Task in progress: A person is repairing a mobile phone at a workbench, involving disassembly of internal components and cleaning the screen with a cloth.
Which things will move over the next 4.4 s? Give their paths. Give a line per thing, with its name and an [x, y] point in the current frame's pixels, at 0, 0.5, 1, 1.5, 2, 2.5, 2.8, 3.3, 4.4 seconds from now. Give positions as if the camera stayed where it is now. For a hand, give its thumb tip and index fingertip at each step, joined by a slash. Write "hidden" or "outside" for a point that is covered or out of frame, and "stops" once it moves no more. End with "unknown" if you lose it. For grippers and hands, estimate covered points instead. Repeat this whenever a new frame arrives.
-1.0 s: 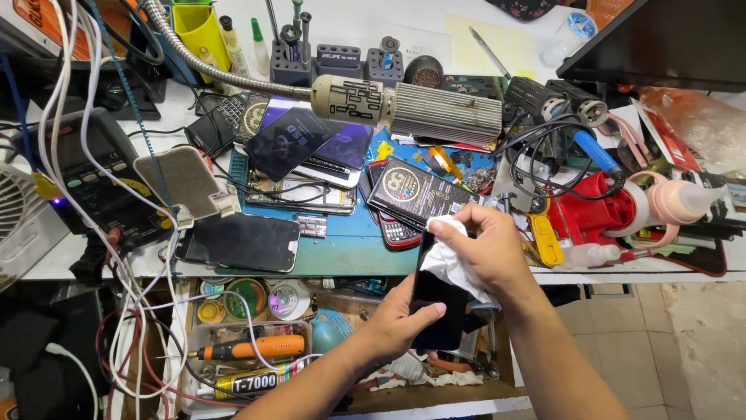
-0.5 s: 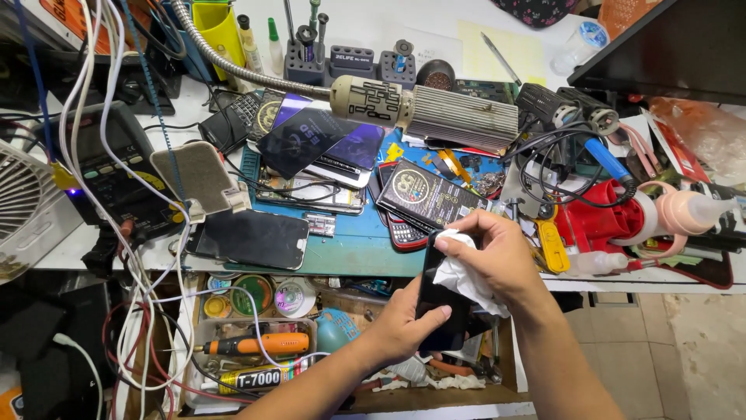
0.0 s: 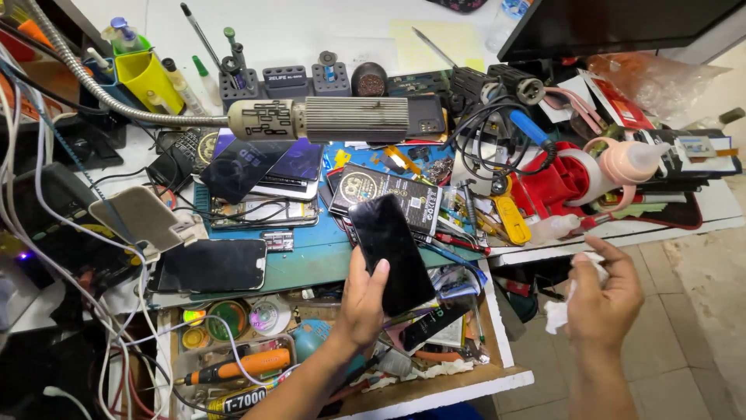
black smartphone: [392, 254] [391, 199] stops
white cleaning cloth: [574, 292] [601, 237] [606, 266] [499, 294] [445, 295] [446, 301] [444, 302] [506, 297] [641, 246]
small translucent squeeze bottle: [555, 229] [555, 229] [550, 250] [440, 309] [365, 302] [369, 298] [366, 299] [406, 301] [553, 229]
left hand: [384, 261]/[387, 239] [402, 222]/[391, 228] [422, 242]/[397, 217] [463, 339]/[449, 271] [372, 322]/[366, 281] [371, 314]/[372, 277] [364, 314]/[369, 278] [416, 314]/[408, 282] [399, 234]/[383, 228]
right hand: [574, 253]/[582, 238] [580, 217]/[587, 214] [576, 240]/[586, 235] [464, 288]/[462, 286] [439, 275]/[421, 258] [436, 275]/[421, 268] [434, 276]/[419, 269] [490, 277]/[483, 271] [627, 222]/[628, 209]

